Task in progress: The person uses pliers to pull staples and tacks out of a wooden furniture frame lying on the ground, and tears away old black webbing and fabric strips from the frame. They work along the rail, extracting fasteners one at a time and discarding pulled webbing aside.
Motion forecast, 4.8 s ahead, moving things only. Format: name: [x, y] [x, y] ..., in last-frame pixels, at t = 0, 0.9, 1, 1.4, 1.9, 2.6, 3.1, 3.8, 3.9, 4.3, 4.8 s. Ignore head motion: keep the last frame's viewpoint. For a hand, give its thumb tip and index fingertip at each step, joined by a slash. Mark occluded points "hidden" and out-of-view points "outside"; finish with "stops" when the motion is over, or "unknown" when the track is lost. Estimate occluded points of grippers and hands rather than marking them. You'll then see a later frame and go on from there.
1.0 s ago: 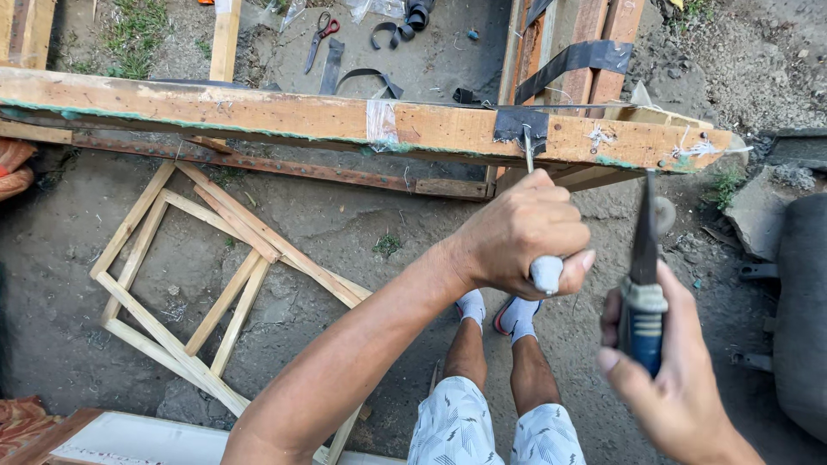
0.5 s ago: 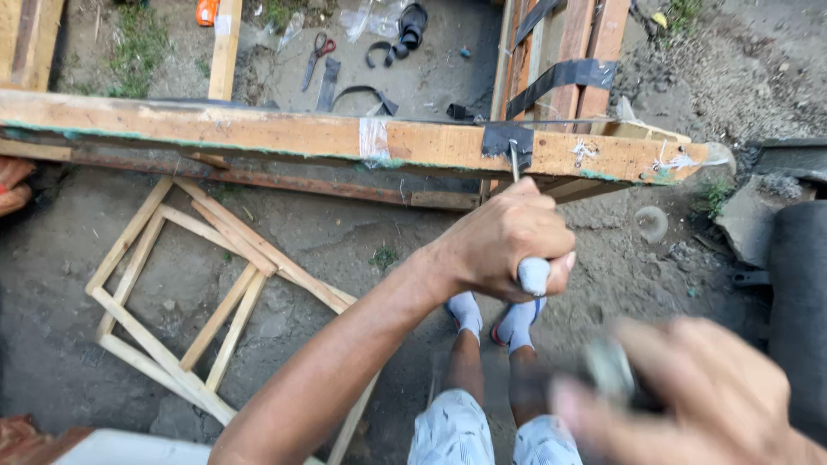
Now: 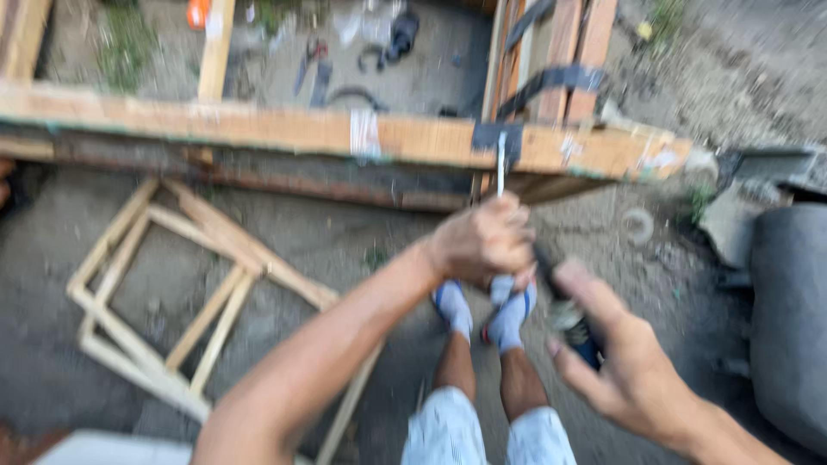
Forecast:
blue-handled long-nose pliers: [566, 314] [550, 215] [558, 216] [561, 230] [552, 228] [608, 170] [593, 187] [599, 201] [602, 202] [608, 198] [598, 175]
grey-handled screwdriver: [501, 239] [410, 95] [409, 96] [418, 111] [408, 122] [418, 138] [411, 153] [419, 162] [422, 161] [427, 154] [374, 88]
large wooden furniture frame: [323, 130] [323, 130] [315, 135] [322, 144] [313, 148] [314, 166] [311, 178] [314, 192] [316, 194] [322, 192] [311, 179]
black webbing strip: [496, 139] [496, 139] [496, 139] [503, 147] [451, 114] stops
translucent grey webbing strip: [364, 133] [364, 133] [364, 133] [364, 133] [364, 133] [364, 133] [364, 133] [364, 133] [364, 133] [383, 117] [376, 173]
left hand: [517, 275]/[503, 260] [433, 67]/[412, 95] [432, 71]/[412, 98] [439, 87]/[425, 113] [424, 96]/[409, 115] [431, 116]/[418, 133] [429, 132]/[413, 149] [433, 139]/[419, 152] [436, 139]/[421, 153] [444, 129]/[426, 145] [405, 59]/[401, 91]
right hand: [555, 346]/[558, 265] [566, 247]/[537, 223] [577, 245]/[558, 233] [538, 245]/[553, 268] [524, 234]/[536, 211] [588, 194]/[612, 152] [574, 197]/[610, 156] [578, 209]/[612, 178] [579, 211]/[615, 180] [587, 213]/[620, 182] [583, 199]/[610, 164]

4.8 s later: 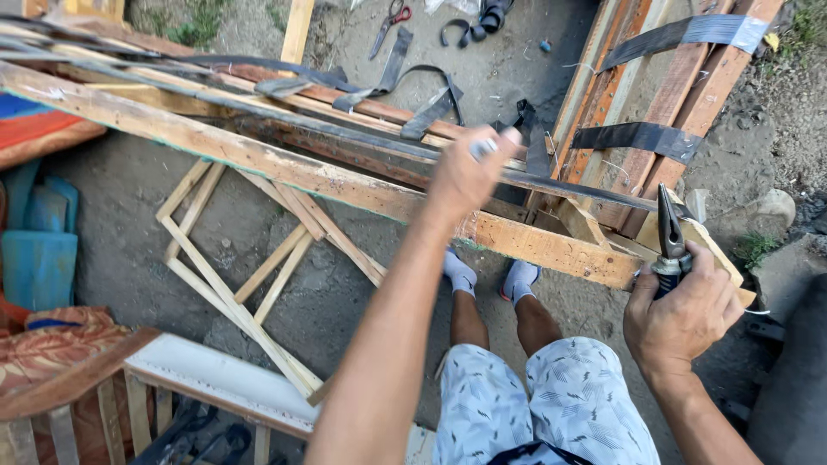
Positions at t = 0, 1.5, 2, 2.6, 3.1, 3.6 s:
blue-handled long-nose pliers: [672, 261] [664, 253] [726, 249] [508, 306] [517, 304] [506, 299]
grey-handled screwdriver: [478, 150] hidden [398, 133] [415, 138] stops
large wooden furniture frame: [398, 203] [404, 199] [400, 204] [337, 185] [330, 186] [330, 184]
translucent grey webbing strip: [463, 222] hidden [441, 93] stops
right hand: [650, 277]/[687, 258] [650, 265]/[687, 243] [676, 260]/[705, 242] [517, 341]/[499, 307] [502, 315]/[479, 312] [489, 304]/[503, 283]

